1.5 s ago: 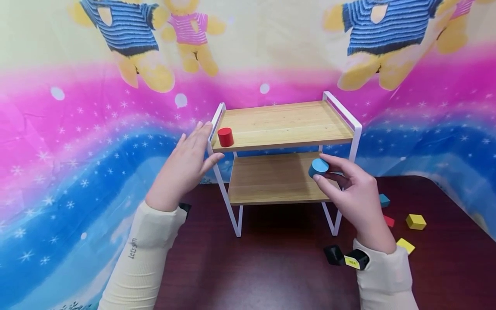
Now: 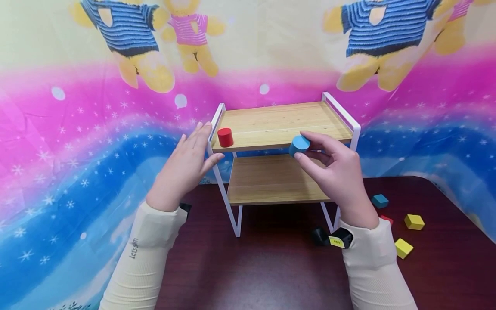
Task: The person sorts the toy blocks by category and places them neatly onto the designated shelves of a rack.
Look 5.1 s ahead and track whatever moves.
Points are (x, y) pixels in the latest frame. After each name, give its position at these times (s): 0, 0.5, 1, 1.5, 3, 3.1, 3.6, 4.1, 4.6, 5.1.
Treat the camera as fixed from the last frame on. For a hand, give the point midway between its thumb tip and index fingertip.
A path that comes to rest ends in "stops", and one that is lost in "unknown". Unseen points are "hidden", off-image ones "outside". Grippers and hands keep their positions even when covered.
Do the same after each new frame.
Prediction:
blue cylinder block: (299, 146) (292, 141) (285, 136) (275, 131) (261, 131) stops
right hand: (301, 144) (294, 140) (287, 134) (277, 129) (261, 128) (261, 128) (261, 130) (262, 129) (265, 126) (270, 128)

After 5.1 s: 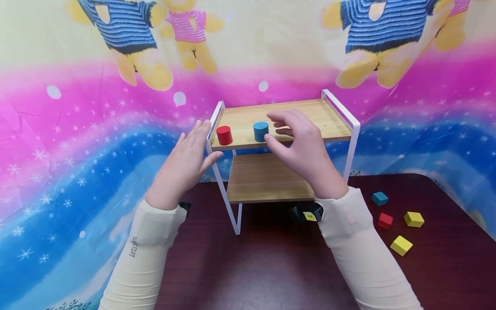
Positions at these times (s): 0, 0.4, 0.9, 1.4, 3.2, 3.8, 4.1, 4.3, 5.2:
right hand: (269, 126) (279, 133) (294, 148) (317, 161) (364, 178) (365, 187) (364, 190) (363, 193) (361, 201)

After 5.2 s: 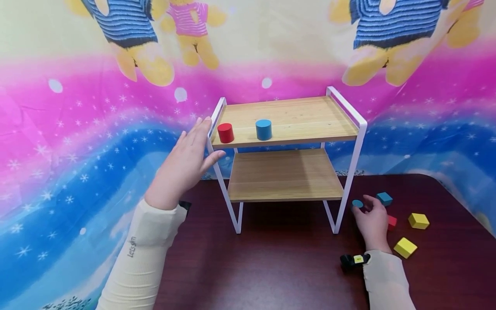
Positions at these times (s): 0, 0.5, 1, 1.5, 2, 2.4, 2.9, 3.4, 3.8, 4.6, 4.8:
teal cylinder block: (357, 206) (357, 206) (357, 205) (356, 206) (356, 205) (356, 203) (357, 202) (361, 197) (365, 193) (370, 188) (371, 186)
right hand: (365, 201) (365, 204) (363, 204) (361, 205) (361, 204) (360, 202) (361, 200) (365, 194) (369, 190) (374, 184) (375, 182)

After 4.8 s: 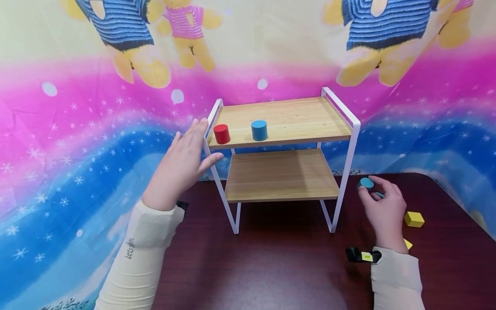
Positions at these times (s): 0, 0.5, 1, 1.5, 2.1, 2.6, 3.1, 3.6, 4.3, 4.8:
teal cylinder block: (366, 185) (369, 182) (371, 179) (372, 177) (373, 174) (368, 174) (361, 175) (355, 175) (344, 166) (337, 152)
right hand: (370, 181) (374, 177) (375, 174) (377, 173) (378, 172) (373, 172) (368, 173) (360, 174) (349, 165) (344, 151)

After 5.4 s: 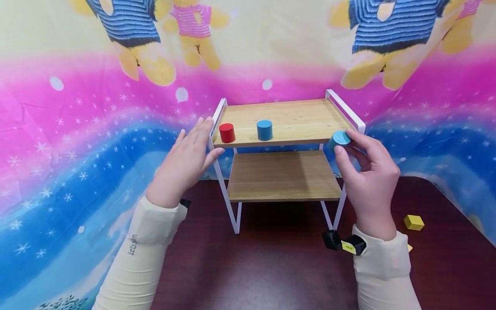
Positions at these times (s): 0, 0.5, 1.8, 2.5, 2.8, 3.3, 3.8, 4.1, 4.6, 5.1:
teal cylinder block: (339, 140) (336, 130) (317, 124) (314, 126) stops
right hand: (346, 138) (342, 128) (320, 119) (316, 122) (316, 121) (321, 121) (332, 128) (343, 138) (357, 156) (368, 175)

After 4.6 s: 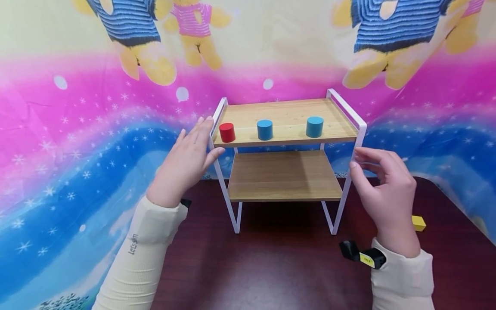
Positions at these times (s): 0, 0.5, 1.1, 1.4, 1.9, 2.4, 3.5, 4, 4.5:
right hand: (358, 156) (370, 175) (389, 191) (394, 201) (397, 215) (402, 226) (397, 246) (401, 249) unknown

